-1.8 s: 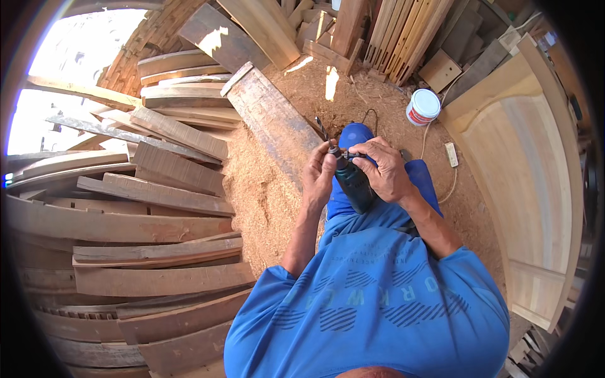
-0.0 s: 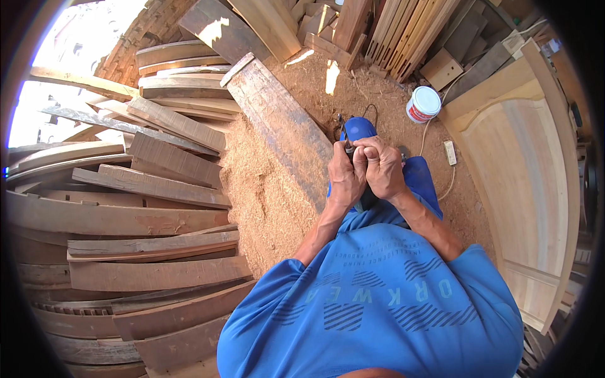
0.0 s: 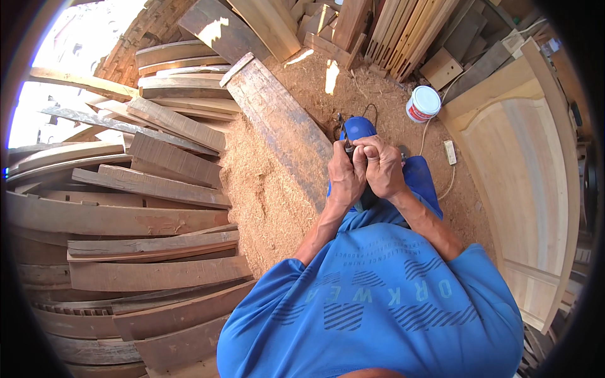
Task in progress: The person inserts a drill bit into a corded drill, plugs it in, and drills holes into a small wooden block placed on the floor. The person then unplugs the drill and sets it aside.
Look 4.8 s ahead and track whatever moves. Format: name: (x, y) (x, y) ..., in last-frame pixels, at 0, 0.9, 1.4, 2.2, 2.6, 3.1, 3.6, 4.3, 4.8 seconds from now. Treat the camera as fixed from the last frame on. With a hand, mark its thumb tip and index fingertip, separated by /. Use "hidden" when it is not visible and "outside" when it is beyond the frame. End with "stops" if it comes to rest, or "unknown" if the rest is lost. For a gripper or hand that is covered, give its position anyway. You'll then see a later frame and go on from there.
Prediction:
dark green corded drill with bit: (364, 192) (356, 175) (356, 175) (372, 179) (371, 176) (362, 171) (358, 172) (364, 175) (369, 179)
small metal chuck key: (359, 149) (354, 144) (355, 144) (373, 136) (374, 133) (375, 131) (359, 143) (360, 142) (369, 139)
left hand: (362, 146)/(353, 146) (346, 150)/(341, 135) (334, 145)/(346, 138) (378, 138)/(367, 138) (375, 139)/(363, 140) (355, 147)/(352, 129) (341, 142)/(345, 132) (353, 141)/(352, 135) (367, 137)/(360, 133)
right hand: (366, 144)/(360, 145) (361, 149)/(361, 139) (359, 150)/(358, 139) (384, 133)/(373, 133) (383, 133)/(371, 134) (374, 135)/(370, 123) (362, 149)/(361, 138) (364, 146)/(362, 138) (373, 137)/(366, 134)

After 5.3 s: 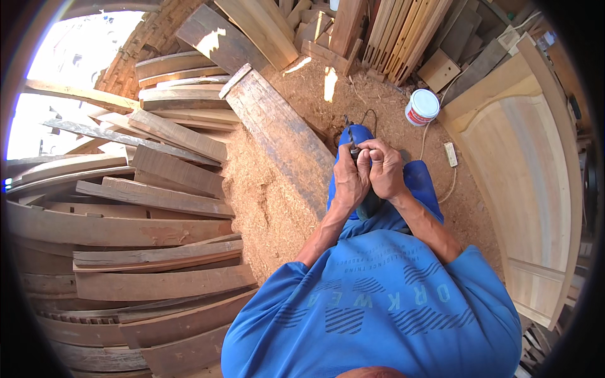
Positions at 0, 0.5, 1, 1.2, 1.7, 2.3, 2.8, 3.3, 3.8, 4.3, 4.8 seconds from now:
small metal chuck key: (364, 151) (368, 149) (363, 156) (360, 158) (363, 156) (369, 152) (369, 152) (379, 149) (366, 158) (362, 158) (368, 150)
left hand: (366, 149)/(357, 147) (353, 160)/(353, 142) (340, 155)/(349, 148) (339, 156)/(348, 149) (356, 155)/(355, 148) (375, 153)/(363, 151) (373, 153)/(363, 149) (358, 162)/(363, 146) (349, 157)/(353, 148) (351, 158)/(354, 153) (369, 148)/(364, 148)
right hand: (369, 148)/(364, 147) (370, 154)/(368, 140) (366, 163)/(366, 151) (364, 164)/(364, 154) (366, 161)/(364, 150) (381, 148)/(369, 148) (378, 147)/(368, 146) (383, 150)/(380, 140) (371, 164)/(369, 153) (369, 163)/(365, 153) (376, 152)/(372, 150)

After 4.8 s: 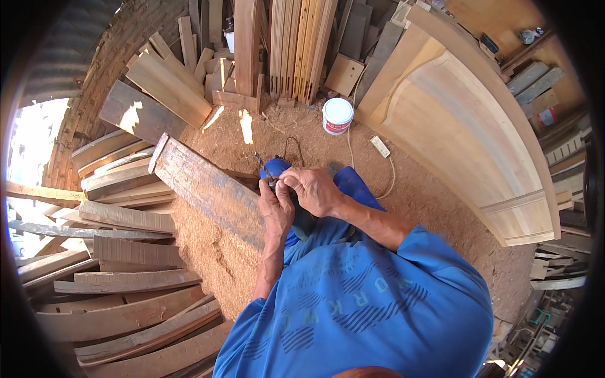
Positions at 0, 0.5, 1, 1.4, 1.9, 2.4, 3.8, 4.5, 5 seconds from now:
small metal chuck key: (279, 182) (289, 181) (296, 171) (280, 190) (278, 188) (281, 186) (284, 179) (287, 181) (279, 189)
left hand: (281, 180)/(278, 181) (293, 179)/(284, 181) (264, 190)/(263, 176) (271, 195)/(264, 181) (265, 191)/(271, 184) (267, 191)/(272, 185) (289, 177)/(281, 180) (266, 192)/(271, 180) (264, 194)/(271, 182)
right hand: (286, 182)/(284, 181) (296, 172)/(291, 178) (297, 177)/(293, 167) (284, 193)/(281, 184) (282, 194)/(277, 184) (285, 189)/(281, 180) (290, 171)/(286, 177) (291, 185)/(284, 174) (285, 192)/(280, 184)

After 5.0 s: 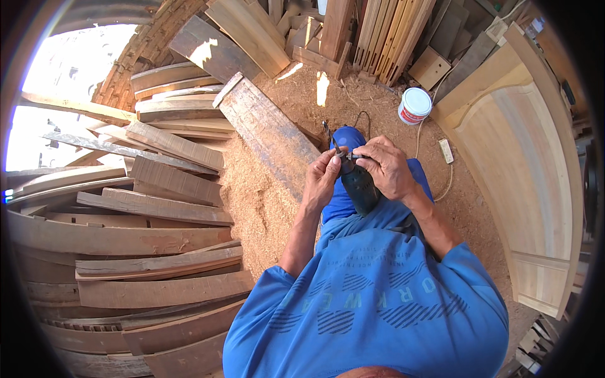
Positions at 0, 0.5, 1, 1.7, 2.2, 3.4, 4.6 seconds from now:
dark green corded drill with bit: (358, 185) (361, 186) (367, 192) (366, 195) (361, 185) stops
left hand: (336, 156)/(345, 148) (348, 157)/(350, 150) (369, 151)/(359, 153) (364, 151)/(354, 155) (350, 152)/(350, 141) (343, 155)/(351, 150) (358, 152)/(355, 148)
right hand: (360, 161)/(358, 151) (362, 161)/(358, 151) (375, 149)/(366, 148) (369, 145)/(359, 151) (362, 150)/(357, 142) (367, 163)/(362, 157) (360, 155)/(356, 148)

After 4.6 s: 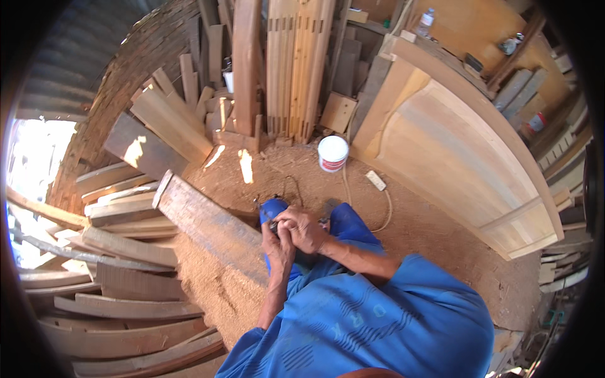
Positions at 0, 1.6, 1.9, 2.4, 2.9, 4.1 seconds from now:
dark green corded drill with bit: (297, 249) (298, 249) (299, 244) (310, 244) (308, 242) (298, 246)
small metal chuck key: (281, 224) (286, 226) (289, 221) (299, 212) (296, 212) (285, 224)
left hand: (282, 221)/(280, 218) (275, 227)/(284, 222) (279, 222)/(283, 218) (303, 213)/(295, 212) (300, 213)/(291, 211) (276, 224)/(280, 217)
right hand: (285, 222)/(280, 218) (296, 230)/(289, 224) (295, 223)/(288, 216) (303, 211)/(297, 207) (301, 208)/(294, 206) (292, 226)/(287, 218)

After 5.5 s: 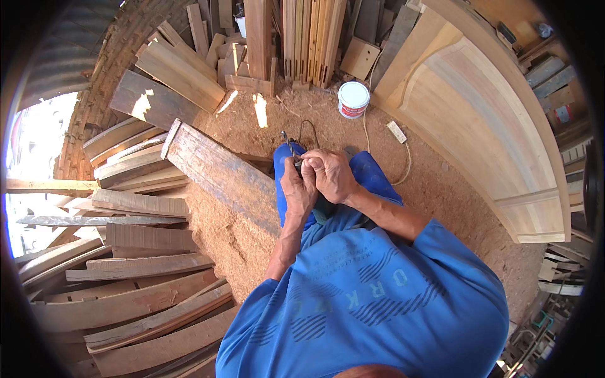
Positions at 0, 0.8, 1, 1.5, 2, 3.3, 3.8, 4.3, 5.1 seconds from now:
left hand: (307, 159)/(303, 162) (300, 168)/(301, 153) (301, 172)/(304, 159) (287, 169)/(294, 160) (286, 170)/(294, 163) (306, 166)/(300, 165) (294, 173)/(292, 161) (283, 172)/(293, 163) (306, 162)/(299, 162)
right hand: (308, 158)/(305, 156) (314, 160)/(307, 154) (319, 156)/(313, 151) (311, 170)/(311, 161) (311, 171)/(307, 164) (308, 161)/(303, 163) (309, 169)/(304, 157) (306, 173)/(303, 165) (305, 159)/(302, 159)

